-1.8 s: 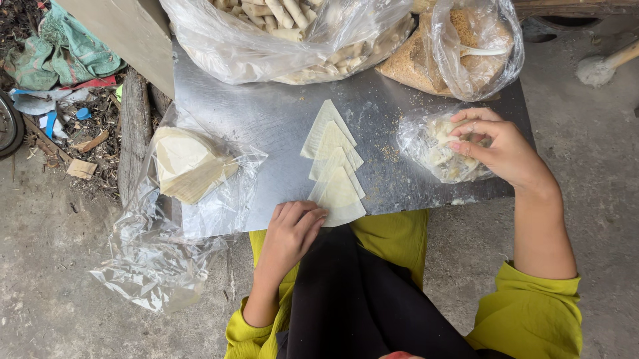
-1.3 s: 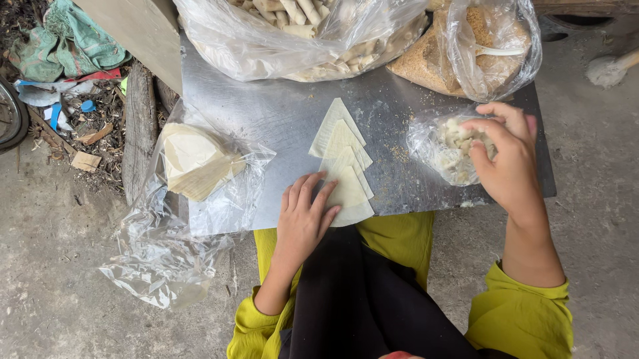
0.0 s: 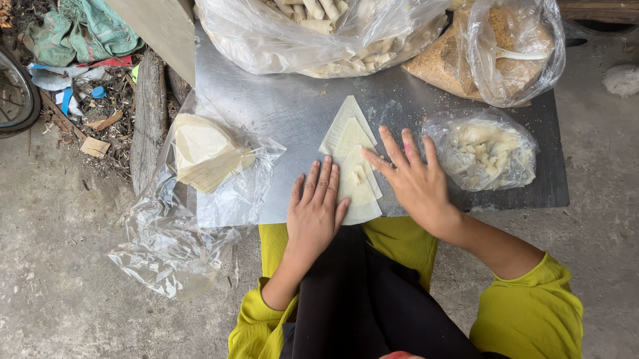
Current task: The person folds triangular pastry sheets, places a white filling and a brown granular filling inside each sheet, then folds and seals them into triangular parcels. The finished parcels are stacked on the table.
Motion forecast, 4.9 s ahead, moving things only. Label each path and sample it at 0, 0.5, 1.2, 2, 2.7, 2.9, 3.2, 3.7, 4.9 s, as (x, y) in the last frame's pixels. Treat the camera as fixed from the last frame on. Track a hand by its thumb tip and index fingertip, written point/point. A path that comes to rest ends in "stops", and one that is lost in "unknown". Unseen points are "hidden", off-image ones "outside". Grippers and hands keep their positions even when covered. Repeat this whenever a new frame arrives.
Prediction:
white plastic spoon: (514, 55) (514, 55) (514, 55) (514, 55) (514, 55) (514, 55) (514, 55) (514, 55) (494, 69)
left hand: (348, 199)/(333, 165) (348, 198)/(330, 163) (348, 196)/(329, 160) (343, 181)/(331, 149) (344, 181)/(331, 150) (343, 181)/(330, 149) (342, 182)/(329, 149) (343, 182)/(331, 150) (345, 227)/(341, 213)
right hand: (395, 169)/(364, 149) (395, 166)/(353, 147) (391, 158)/(353, 137) (388, 121)/(353, 99) (399, 135)/(351, 122) (390, 139)/(347, 125) (391, 120)/(350, 101) (378, 108)/(356, 80) (501, 74)/(498, 68)

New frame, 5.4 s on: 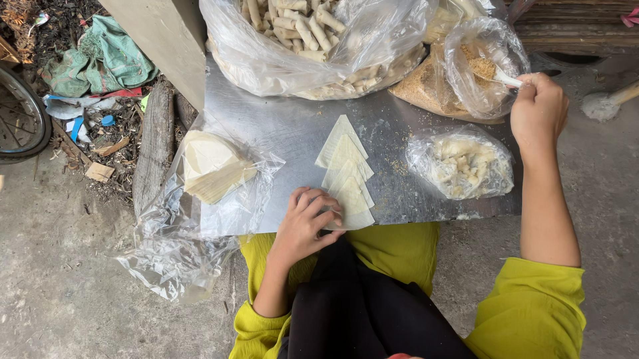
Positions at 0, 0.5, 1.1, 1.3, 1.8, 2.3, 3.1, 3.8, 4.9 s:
white plastic spoon: (501, 77) (432, 148) (367, 202) (367, 204) (381, 198) (409, 185) (404, 184) stops
left hand: (340, 232)/(334, 223) (338, 229)/(332, 224) (339, 226)/(339, 218) (341, 224)/(337, 220) (339, 228)/(346, 220) (345, 233)/(351, 216) (344, 232)/(350, 218) (343, 211)/(345, 201) (341, 208)/(348, 194)
right hand: (529, 87)/(516, 85) (463, 154)/(452, 150) (390, 207)/(382, 196) (390, 209)/(382, 199) (406, 203)/(399, 198) (428, 196)/(435, 189) (369, 231)/(363, 213) (354, 204)/(354, 200) (355, 200)/(354, 189)

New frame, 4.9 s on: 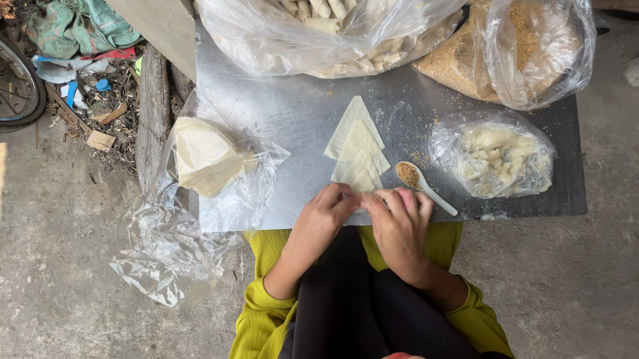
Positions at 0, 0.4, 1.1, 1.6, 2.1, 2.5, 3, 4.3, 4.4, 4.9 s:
white plastic spoon: (423, 186) (423, 186) (423, 186) (423, 186) (423, 186) (423, 186) (423, 186) (423, 186) (422, 188) (387, 190)
triangular pastry sheet: (360, 194) (361, 192) (362, 187) (359, 184) (362, 179) (362, 173) (365, 177) hidden hidden hidden
triangular pastry sheet: (357, 171) (357, 171) (357, 171) (357, 171) (357, 171) (357, 171) (357, 171) (360, 192) stops
left hand: (350, 214)/(358, 199) (354, 206)/(358, 194) (354, 201)/(359, 188) (355, 200)/(359, 183) (357, 194)/(359, 177) (361, 197)/(362, 169) (358, 196)/(360, 170) (352, 215)/(356, 205) (354, 213)/(356, 205) (351, 214)/(350, 200)
right hand: (366, 204)/(365, 193) (363, 203)/(367, 192) (365, 202)/(369, 189) (364, 197)/(369, 182) (368, 189)/(370, 176) (372, 189)/(375, 173) (370, 197)/(370, 180) (419, 190)/(432, 167) (424, 206)/(439, 185) (401, 198)/(401, 186)

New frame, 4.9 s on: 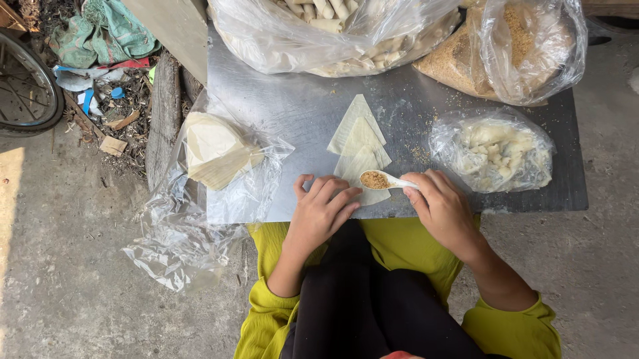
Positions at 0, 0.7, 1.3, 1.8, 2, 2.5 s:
white plastic spoon: (391, 182) (383, 178) (422, 169) stops
left hand: (357, 204)/(355, 190) (338, 200)/(337, 182) (347, 199)/(356, 178) (353, 210)/(361, 198) (353, 206)/(359, 193) (352, 200)/(353, 188)
right hand: (405, 190)/(406, 178) (398, 188)/(396, 174) (386, 209)/(391, 190) (369, 211)/(370, 188) (365, 211)/(367, 189) (367, 198)/(366, 190)

